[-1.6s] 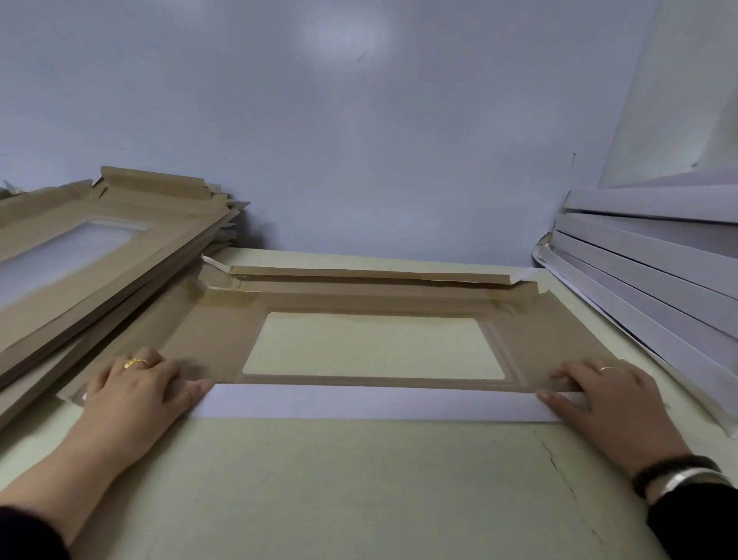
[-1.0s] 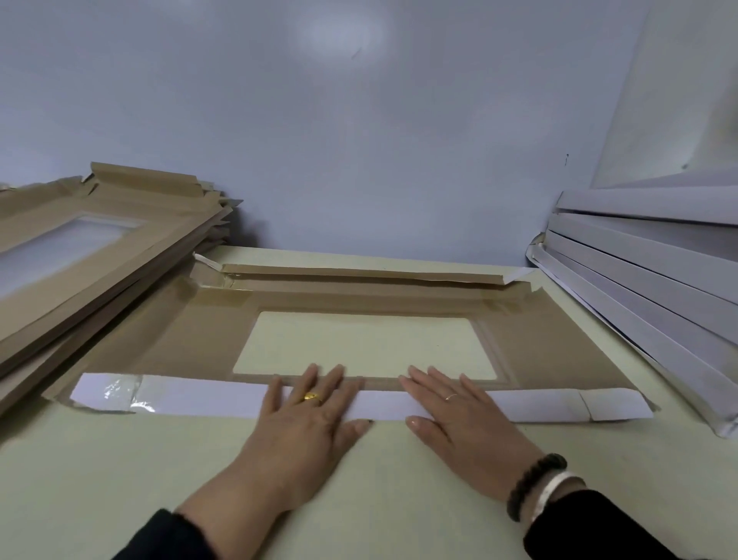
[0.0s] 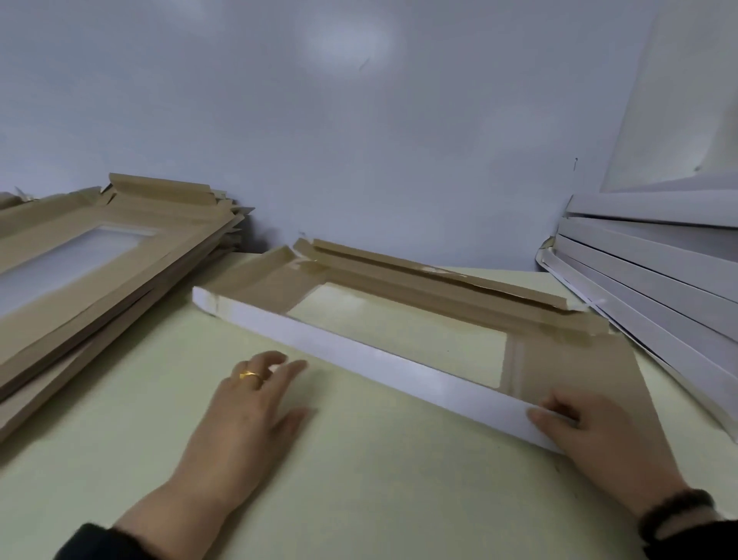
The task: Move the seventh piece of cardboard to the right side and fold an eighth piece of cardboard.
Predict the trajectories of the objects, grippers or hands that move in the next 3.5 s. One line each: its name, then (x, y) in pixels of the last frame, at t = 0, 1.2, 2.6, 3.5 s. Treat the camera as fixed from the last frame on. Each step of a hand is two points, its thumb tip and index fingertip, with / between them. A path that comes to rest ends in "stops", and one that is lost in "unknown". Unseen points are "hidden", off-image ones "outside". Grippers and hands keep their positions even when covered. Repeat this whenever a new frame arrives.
brown and white windowed cardboard box: (404, 335) (352, 327) (352, 325) (352, 321)
left hand: (311, 409)/(299, 377) (229, 374)/(277, 333) (297, 430)/(359, 394) (320, 411)/(331, 386)
right hand: (526, 413)/(546, 435) (451, 551)/(400, 497) (419, 411)/(428, 399) (411, 392)/(412, 399)

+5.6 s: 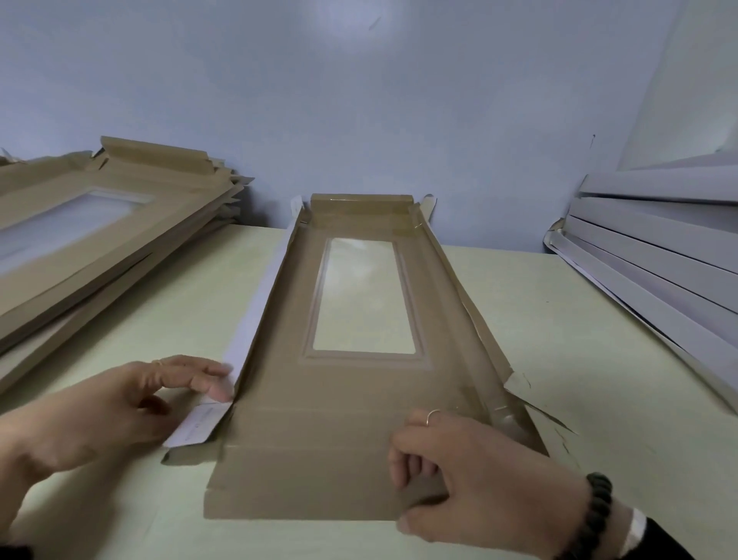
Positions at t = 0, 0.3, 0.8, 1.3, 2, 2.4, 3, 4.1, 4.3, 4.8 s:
left hand: (185, 413)/(206, 372) (210, 404)/(222, 389) (267, 382)/(284, 402) (254, 379)/(293, 388) (246, 381)/(277, 373) (188, 410)/(263, 382) (246, 382)/(245, 391) (304, 394)/(265, 427) (371, 400)/(352, 398) (365, 400)/(345, 409)
right hand: (386, 512)/(395, 472) (364, 511)/(396, 480) (568, 319)/(554, 327) (506, 424)/(488, 415) (486, 400)/(492, 399) (542, 463)/(469, 392) (471, 396)/(480, 400) (438, 402)/(463, 425) (406, 395)/(435, 413) (427, 408)/(467, 411)

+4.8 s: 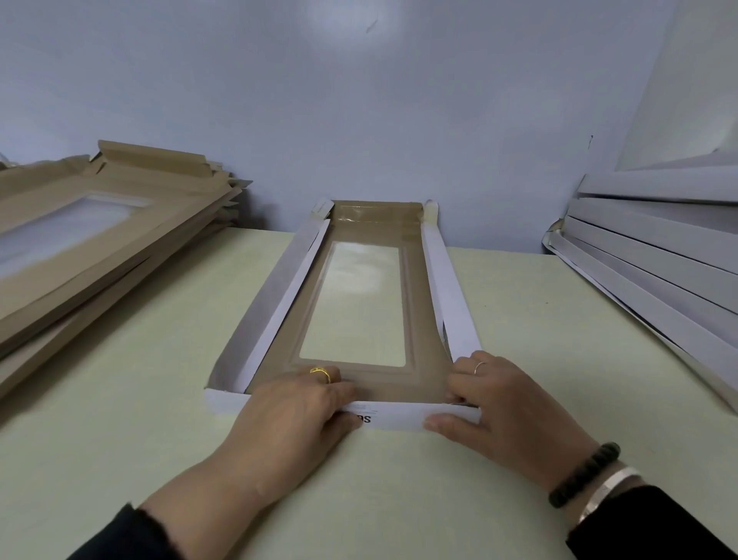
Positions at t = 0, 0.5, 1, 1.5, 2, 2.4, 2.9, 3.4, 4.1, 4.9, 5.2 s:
brown and white windowed cardboard box: (359, 300) (358, 300) (372, 300) (372, 300) (372, 299) (372, 298) (384, 311) (388, 320) (384, 308) (354, 292) (359, 293)
left hand: (364, 404)/(345, 414) (364, 400)/(350, 401) (310, 400)/(264, 409) (298, 403)/(283, 394) (305, 409)/(240, 396) (299, 408)/(246, 406) (227, 377)/(235, 378) (389, 437)/(378, 441) (269, 379)/(290, 334) (252, 353)/(283, 359) (402, 444)/(388, 417)
right hand: (427, 412)/(467, 415) (430, 410)/(450, 416) (463, 393)/(487, 409) (462, 400)/(490, 409) (463, 405)/(491, 413) (451, 392)/(474, 396) (479, 429)/(421, 411) (402, 417)/(408, 427) (483, 372)/(496, 389) (476, 443)/(421, 387) (433, 467)/(432, 454)

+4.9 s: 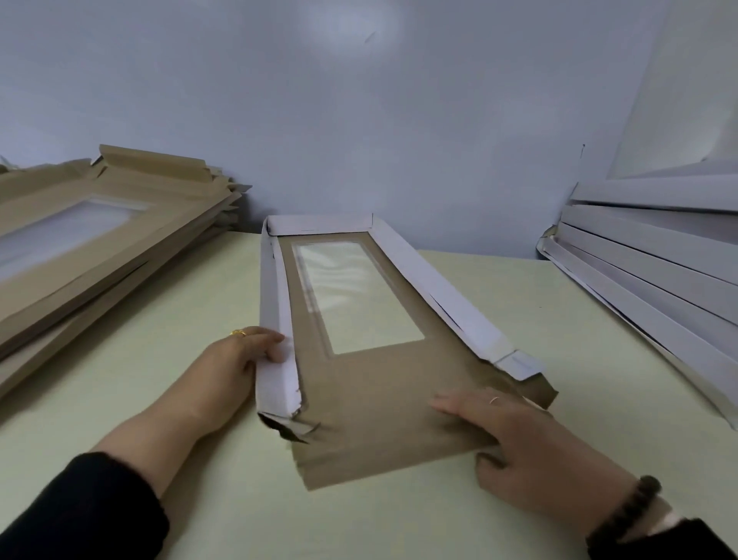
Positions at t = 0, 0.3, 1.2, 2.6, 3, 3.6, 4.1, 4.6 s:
brown and white windowed cardboard box: (352, 294) (356, 295) (372, 291) (362, 293) stops
left hand: (251, 354)/(281, 360) (397, 441)/(384, 417) (321, 363)/(339, 363) (314, 358)/(324, 364) (357, 388)/(340, 332) (346, 369)/(335, 387) (350, 413)/(336, 367) (207, 351)/(247, 358)
right hand: (470, 442)/(416, 388) (427, 466)/(426, 454) (441, 380)/(437, 384) (437, 365)/(422, 382) (436, 360)/(415, 342) (423, 391)/(437, 397) (397, 416)/(401, 375) (395, 480)/(408, 454)

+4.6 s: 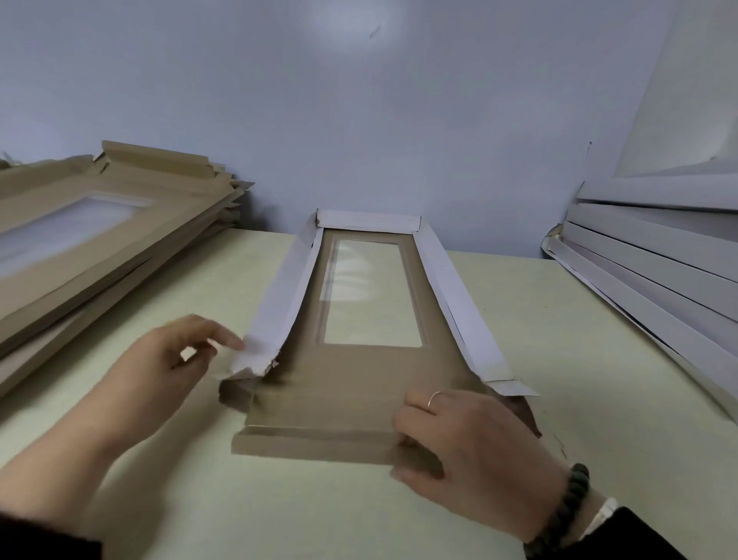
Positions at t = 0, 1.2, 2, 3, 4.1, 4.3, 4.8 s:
left hand: (209, 349)/(249, 356) (263, 359)/(299, 343) (247, 375)/(283, 381) (260, 373)/(278, 385) (291, 387)/(296, 378) (308, 390)/(274, 400) (373, 388)/(350, 411)
right hand: (398, 481)/(412, 455) (525, 413)/(492, 419) (512, 410)/(478, 400) (474, 385)/(472, 391) (458, 403)/(468, 392) (451, 389)/(482, 405) (413, 416)/(411, 392)

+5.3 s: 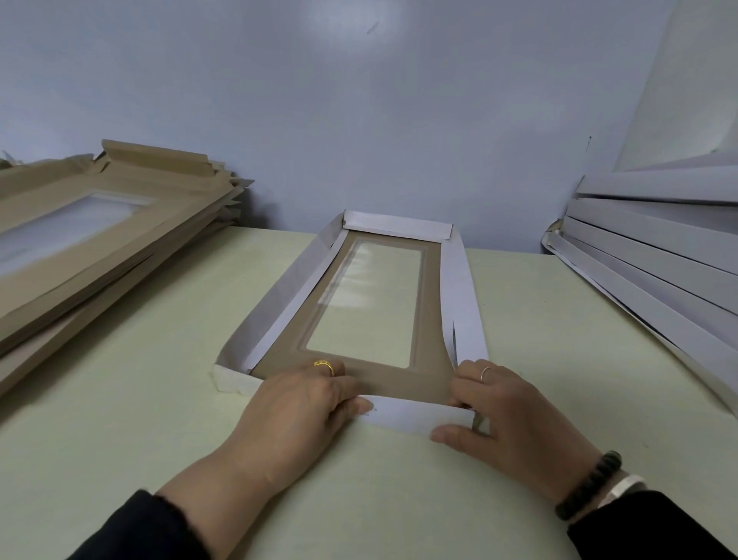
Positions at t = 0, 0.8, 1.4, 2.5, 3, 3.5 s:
brown and white windowed cardboard box: (371, 301) (382, 296) stops
left hand: (376, 384)/(346, 407) (332, 402)/(328, 391) (332, 389)/(292, 397) (304, 391)/(296, 385) (317, 399)/(300, 378) (323, 384)/(287, 393)
right hand: (430, 428)/(469, 420) (496, 404)/(495, 403) (496, 405)/(494, 397) (498, 412)/(500, 399) (497, 413)/(501, 400) (495, 421)/(498, 404)

